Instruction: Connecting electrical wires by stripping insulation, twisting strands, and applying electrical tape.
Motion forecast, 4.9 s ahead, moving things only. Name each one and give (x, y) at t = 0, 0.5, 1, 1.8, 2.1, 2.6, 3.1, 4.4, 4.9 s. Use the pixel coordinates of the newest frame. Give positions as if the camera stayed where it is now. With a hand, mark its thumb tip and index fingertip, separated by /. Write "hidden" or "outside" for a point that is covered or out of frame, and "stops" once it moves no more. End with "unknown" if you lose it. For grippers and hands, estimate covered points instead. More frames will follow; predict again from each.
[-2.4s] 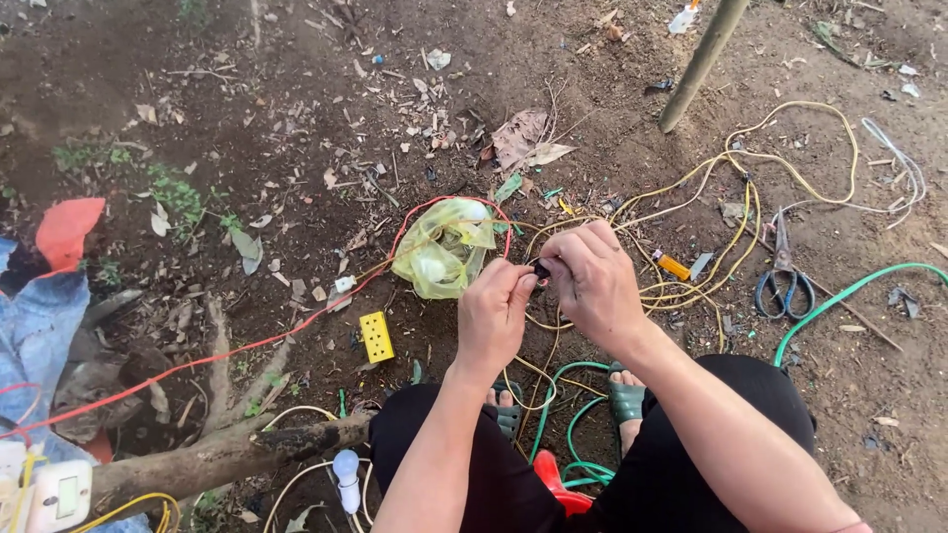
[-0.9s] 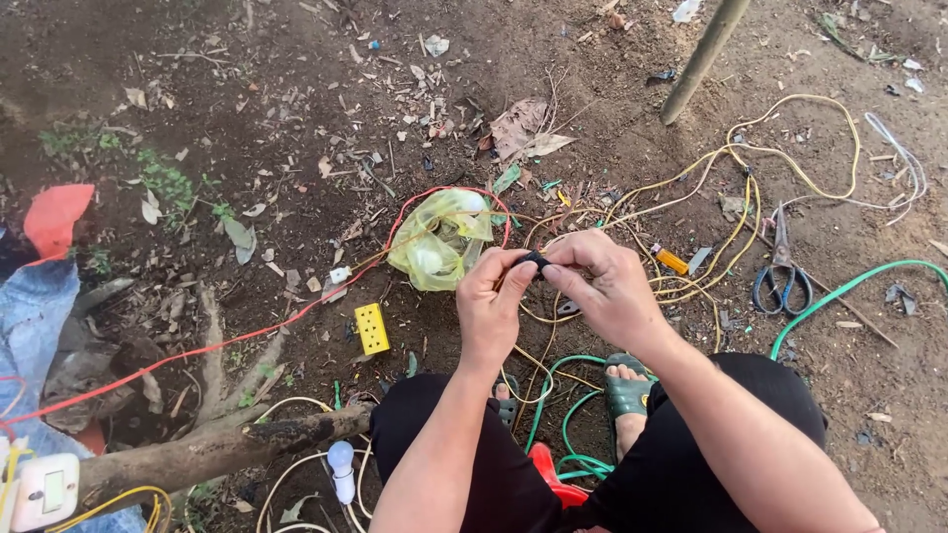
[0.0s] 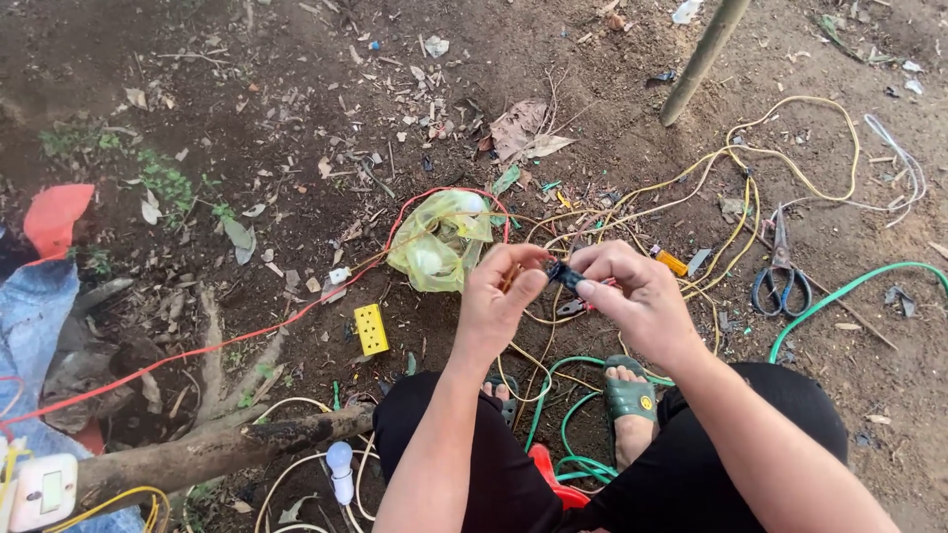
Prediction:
spliced red and yellow wires: (542, 266) (540, 280) (535, 284) (531, 279) (520, 283) (520, 280) (534, 287) (545, 290) (547, 291)
strip of black electrical tape: (563, 275) (555, 290) (561, 292) (563, 286) (555, 294) (562, 297) (569, 301) (556, 317) (557, 314)
left hand: (548, 275)/(546, 261) (536, 267)/(547, 291) (531, 256)/(543, 304) (532, 276)/(533, 323) (509, 278)/(508, 326) (498, 266)/(501, 318) (527, 277)/(532, 323) (550, 296)/(552, 283) (547, 299)/(543, 283)
right hand: (580, 288)/(586, 298) (566, 301)/(576, 308) (586, 307)/(590, 317) (591, 304)/(595, 318) (584, 309)/(588, 322) (612, 298)/(595, 299) (587, 310)/(580, 305) (561, 305)/(551, 282) (562, 301)/(569, 287)

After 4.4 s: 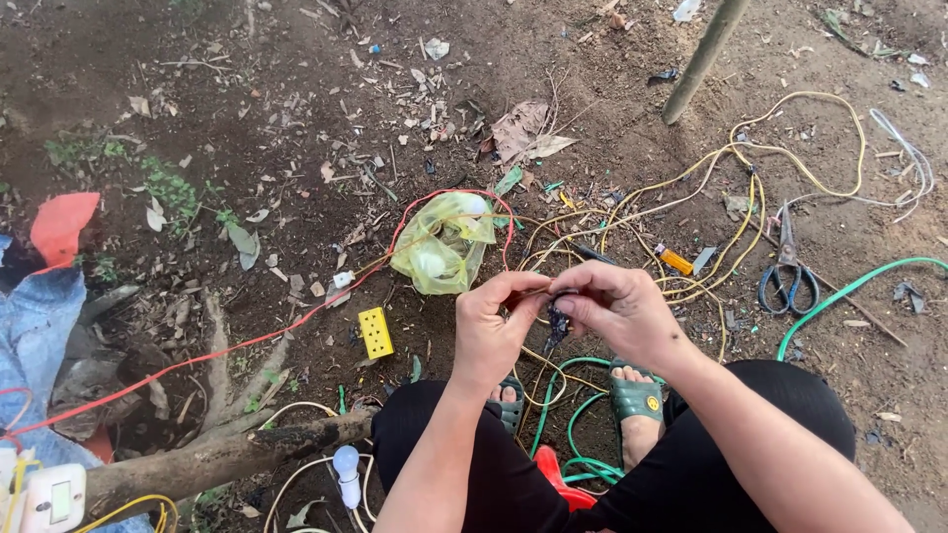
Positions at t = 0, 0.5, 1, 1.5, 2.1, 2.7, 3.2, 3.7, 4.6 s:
strip of black electrical tape: (557, 318) (558, 316) (562, 320) (557, 324) (552, 318) (554, 320) (551, 305) (550, 303) (558, 284)
left hand: (550, 297)/(552, 284) (547, 300)/(542, 285) (551, 307)/(543, 298) (548, 307)/(531, 295) (543, 306)/(541, 297) (540, 303)/(542, 303) (532, 295)/(539, 298) (530, 284)/(543, 296) (564, 304)/(558, 285)
right hand: (562, 306)/(551, 283) (563, 302)/(570, 287) (560, 300)/(581, 291) (552, 299)/(549, 292) (546, 300)/(548, 291) (545, 299)/(555, 295) (567, 295)/(560, 291) (561, 322)/(559, 296) (577, 288)/(574, 298)

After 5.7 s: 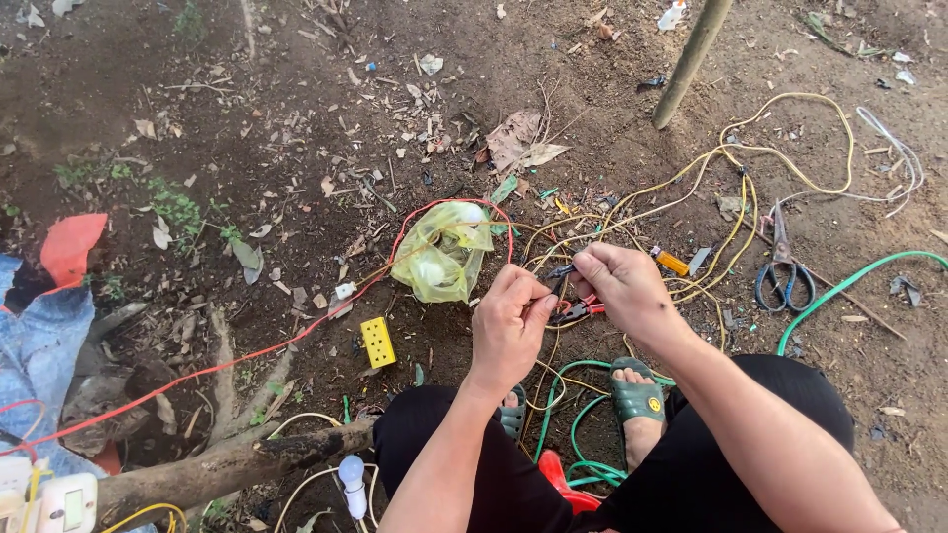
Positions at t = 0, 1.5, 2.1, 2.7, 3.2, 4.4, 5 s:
red-handled pliers: (582, 308) (582, 308) (582, 308) (582, 308) (582, 308) (582, 308) (589, 285)
spliced red and yellow wires: (548, 293) (553, 305) (547, 300) (533, 302) (545, 288) (524, 318) (516, 289)
strip of black electrical tape: (563, 275) (580, 275) (584, 264) (586, 262) (564, 278) hidden hidden
left hand: (554, 294)/(549, 302) (558, 300)/(556, 311) (546, 295)/(547, 302) (546, 304)/(555, 274) (558, 290)/(552, 295) (524, 300)/(533, 321) (533, 311)/(527, 317)
right hand: (579, 253)/(571, 282) (614, 236)/(636, 277) (620, 225)/(635, 273) (625, 217)/(649, 269) (576, 260)/(585, 295) (594, 225)/(595, 226) (606, 303)/(605, 299)

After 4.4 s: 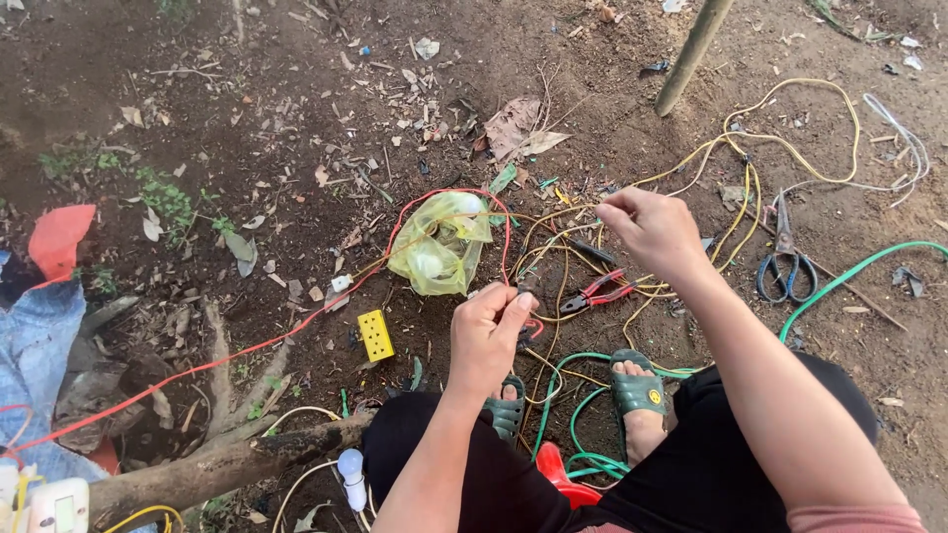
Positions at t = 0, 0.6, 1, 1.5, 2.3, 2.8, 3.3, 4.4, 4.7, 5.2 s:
red-handled pliers: (595, 293) (590, 275) (591, 280) (668, 216) (609, 381) (578, 372) (567, 380) (570, 394) (573, 406) (572, 405)
spliced red and yellow wires: (526, 314) (517, 284) (513, 279) (523, 283) (515, 302) (509, 305) (514, 317) (516, 343) (516, 350) (516, 358)
wad of black electrical tape: hidden (526, 292) (511, 277) (521, 279) (517, 291) (508, 296) (518, 311) hidden hidden hidden
left hand: (526, 295)/(535, 316) (535, 307)/(528, 312) (513, 300)/(511, 289) (520, 294)/(529, 299) (514, 316)/(524, 296) (507, 322)/(516, 300) (512, 341)/(524, 315) (526, 368)/(541, 333) (529, 376)/(543, 346) (532, 385)/(547, 359)
right hand: (596, 216)/(597, 218) (607, 293)/(606, 290) (608, 303)/(610, 302) (661, 308)/(641, 292) (611, 385)/(575, 358) (584, 417)/(570, 417) (586, 420)/(562, 412) (598, 431)/(568, 434) (598, 452)/(545, 403) (595, 443)/(589, 446)

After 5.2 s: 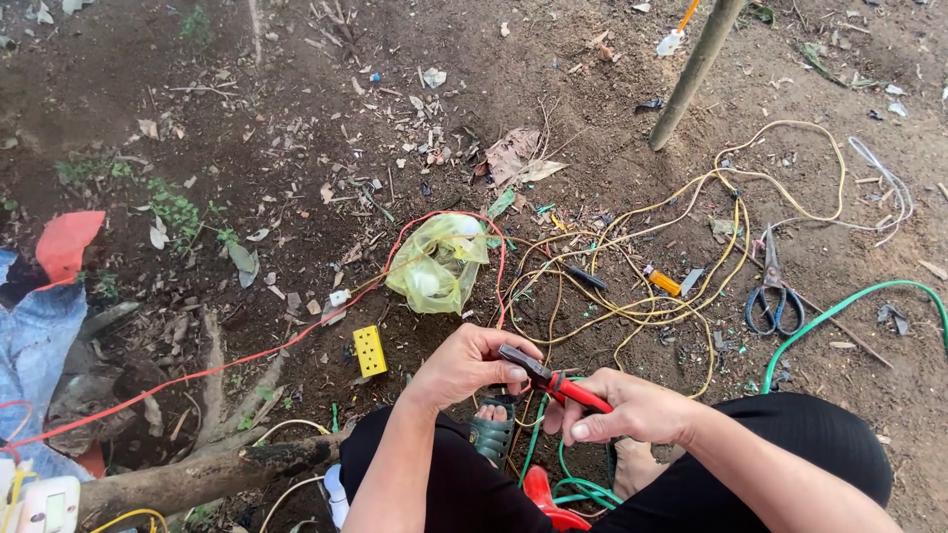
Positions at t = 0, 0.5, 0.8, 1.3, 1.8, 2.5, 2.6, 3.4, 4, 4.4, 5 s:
red-handled pliers: (554, 382) (549, 382) (557, 372) (599, 322) (555, 317) (545, 306) (551, 298) (588, 289) (540, 340) (544, 342) (542, 349)
spliced red and yellow wires: (507, 355) (503, 358) (501, 356) (516, 349) (528, 358) (533, 346) (531, 344) (499, 318) (495, 316) (497, 309) (497, 317)
wad of black electrical tape: hidden hidden hidden (514, 346) (531, 359) (532, 334) (535, 332) (500, 309) (495, 306) (494, 299) (496, 310)
left hand: (521, 381)/(537, 358) (513, 380)/(529, 353) (504, 374)/(520, 341) (516, 360)/(519, 300) (534, 375)/(529, 291) (541, 358)/(521, 275) (542, 354)/(524, 280) (492, 314)/(505, 308) (488, 311)/(500, 288) (485, 307)/(491, 273) (485, 315)/(487, 288)
right hand: (580, 439)/(574, 442) (576, 436)/(540, 415) (600, 432)/(550, 378) (598, 375)/(574, 353) (539, 371)/(534, 354) (545, 325)/(567, 322) (550, 322)/(571, 320) (582, 343)/(570, 323) (556, 388)/(541, 378) (563, 392)/(542, 378) (565, 402)/(533, 382)

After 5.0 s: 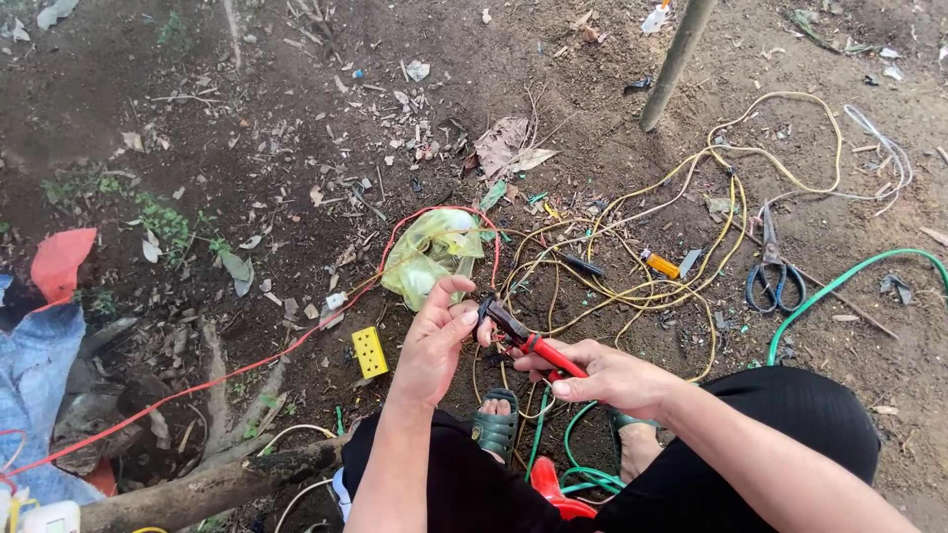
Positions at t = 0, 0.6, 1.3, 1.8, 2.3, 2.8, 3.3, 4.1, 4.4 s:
red-handled pliers: (533, 343) (538, 340) (538, 344) (535, 341) (534, 340) (534, 340) (534, 345) (532, 316) (628, 182)
wad of black electrical tape: (484, 306) (485, 301) (504, 307) (505, 304) (509, 310) (500, 310) (497, 313) (497, 287) (616, 140)
left hand: (473, 313)/(474, 285) (477, 309)/(490, 307) (495, 329)/(510, 295) (490, 322)/(496, 314) (499, 336)/(495, 352) (493, 331)/(493, 362) (508, 340)/(499, 357) (500, 301)/(491, 342) (585, 352)/(569, 371)
right hand: (558, 397)/(526, 377) (553, 397)/(526, 368) (553, 394)/(533, 386) (541, 392)/(525, 379) (541, 394)/(519, 344) (537, 381)/(550, 377) (538, 387)/(543, 383) (540, 347)/(554, 340) (606, 226)/(618, 238)

